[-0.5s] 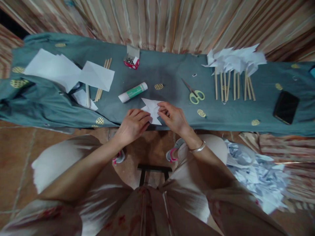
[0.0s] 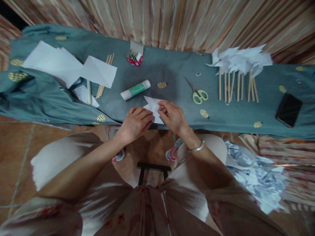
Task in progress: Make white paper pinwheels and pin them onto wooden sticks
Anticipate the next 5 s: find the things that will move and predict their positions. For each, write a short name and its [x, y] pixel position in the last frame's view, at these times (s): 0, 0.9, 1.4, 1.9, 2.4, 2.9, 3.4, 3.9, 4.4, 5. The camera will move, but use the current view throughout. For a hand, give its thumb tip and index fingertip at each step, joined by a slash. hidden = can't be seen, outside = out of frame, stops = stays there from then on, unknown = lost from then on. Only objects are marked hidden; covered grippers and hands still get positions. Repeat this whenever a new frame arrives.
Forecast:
white folded paper pinwheel: [155, 109] [154, 109] [155, 109] [154, 109] [155, 107] [155, 108] [156, 108] [162, 108] [164, 107] [164, 107]
left hand: [151, 122]/[155, 119] [152, 122]/[155, 119] [153, 122]/[158, 117] [152, 120]/[154, 119] [151, 121]/[153, 121] [152, 120]/[155, 119] [151, 119]/[154, 117] [155, 111]/[159, 107] [157, 103]/[162, 100] [161, 117]/[164, 117]
right hand: [160, 111]/[156, 106] [159, 110]/[154, 106] [158, 111]/[154, 104] [158, 110]/[151, 107] [155, 116]/[149, 113] [165, 106]/[159, 98] [164, 103]/[161, 96] [174, 111]/[170, 106] [172, 122]/[169, 112] [171, 116]/[168, 117]

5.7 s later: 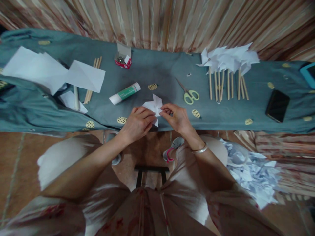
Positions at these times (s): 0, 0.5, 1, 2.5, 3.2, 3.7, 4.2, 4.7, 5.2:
white folded paper pinwheel: [155, 109] [155, 109] [156, 108] [158, 106] [154, 109] [152, 110] [147, 112] [148, 108] [148, 106]
left hand: [153, 122]/[156, 121] [153, 121]/[157, 120] [154, 122]/[161, 116] [158, 117]/[163, 114] [149, 109]/[153, 101] [146, 112]/[145, 113] [147, 107]/[147, 110] [151, 111]/[147, 107] [149, 110]/[147, 107]
right hand: [161, 113]/[160, 111] [160, 112]/[158, 114] [160, 113]/[159, 115] [170, 107]/[166, 106] [165, 104]/[162, 100] [160, 114]/[159, 114] [155, 120]/[152, 121] [155, 116]/[155, 117] [153, 113]/[155, 114]

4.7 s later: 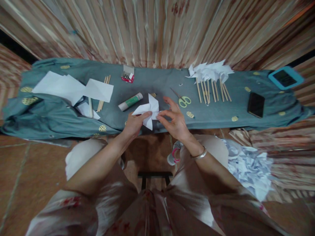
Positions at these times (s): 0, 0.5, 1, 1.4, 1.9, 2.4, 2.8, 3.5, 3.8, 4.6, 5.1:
white folded paper pinwheel: [151, 111] [151, 109] [151, 109] [151, 109] [149, 107] [143, 103] [135, 105] [122, 98] [119, 97] [117, 99] [117, 100]
left hand: [154, 112]/[151, 110] [153, 111]/[150, 110] [154, 112]/[151, 111] [154, 111]/[151, 110] [152, 108]/[150, 110] [145, 105]/[143, 106] [137, 106]/[136, 109] [123, 97]/[123, 101] [119, 97]/[120, 101] [116, 100]/[120, 103] [115, 100]/[120, 102]
right hand: [157, 117]/[157, 118] [156, 115]/[157, 116] [154, 113]/[156, 116] [154, 113]/[155, 116] [155, 113]/[154, 115] [166, 105]/[164, 105] [161, 108]/[158, 109] [152, 112]/[149, 112] [148, 107]/[145, 106] [127, 79]/[126, 79] [127, 77]/[126, 79]

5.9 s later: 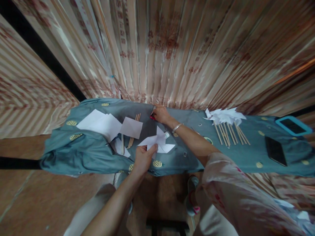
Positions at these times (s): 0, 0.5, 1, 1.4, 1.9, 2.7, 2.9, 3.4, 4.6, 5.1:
white folded paper pinwheel: [158, 142] [157, 141] [165, 141] [175, 138] [173, 134] [174, 135] [175, 136] [176, 137] [183, 140] [183, 140]
small metal thumbtack: hidden [157, 110] [177, 134] [178, 138] [180, 143] [182, 145] [184, 146] [191, 141] [184, 142] [184, 143]
left hand: [160, 144]/[159, 144] [158, 143]/[158, 141] [168, 142]/[165, 142] [178, 140]/[173, 139] [174, 135]/[171, 135] [174, 137]/[172, 139] [176, 138]/[174, 138] [177, 138]/[175, 138] [187, 143]/[183, 141] [185, 143]/[183, 141]
right hand: [155, 115]/[153, 116] [155, 111]/[155, 113] [180, 135]/[178, 137] [181, 144]/[178, 144] [182, 146]/[179, 148] [184, 148]/[180, 147] [185, 148]/[182, 147] [193, 144]/[191, 145] [186, 143]/[185, 143] [185, 143]/[184, 144]

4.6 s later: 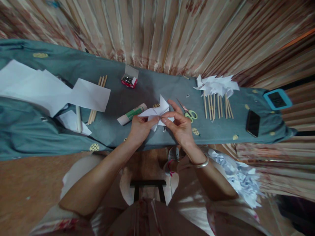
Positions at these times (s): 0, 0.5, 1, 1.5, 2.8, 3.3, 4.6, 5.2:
right hand: [162, 119]/[162, 119] [162, 119]/[161, 119] [161, 119]/[161, 120] [161, 120]/[161, 121] [159, 119]/[165, 103] [158, 119]/[162, 107] [158, 118]/[161, 112] [158, 118]/[162, 111]

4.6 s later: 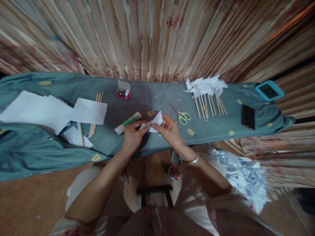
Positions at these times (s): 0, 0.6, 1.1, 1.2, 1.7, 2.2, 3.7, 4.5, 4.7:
white folded paper pinwheel: [153, 123] [152, 122] [151, 123] [151, 123] [150, 123] [148, 121] [144, 119] [155, 114] [156, 114]
small metal thumbtack: [151, 125] [151, 124] [151, 124] [151, 124] [151, 125] [148, 121] [144, 119] [155, 114] [156, 115]
left hand: [152, 125]/[150, 124] [152, 125]/[150, 121] [153, 125]/[150, 124] [152, 125]/[150, 125] [153, 125]/[151, 124] [150, 122]/[147, 120] [145, 121]/[141, 118] [122, 122]/[125, 123] [102, 128]/[104, 127]
right hand: [151, 124]/[154, 119] [151, 124]/[155, 118] [151, 125]/[153, 119] [150, 125]/[153, 118] [150, 127]/[154, 120] [153, 121]/[154, 119] [144, 121]/[147, 119] [155, 116]/[156, 113] [156, 117]/[158, 114]

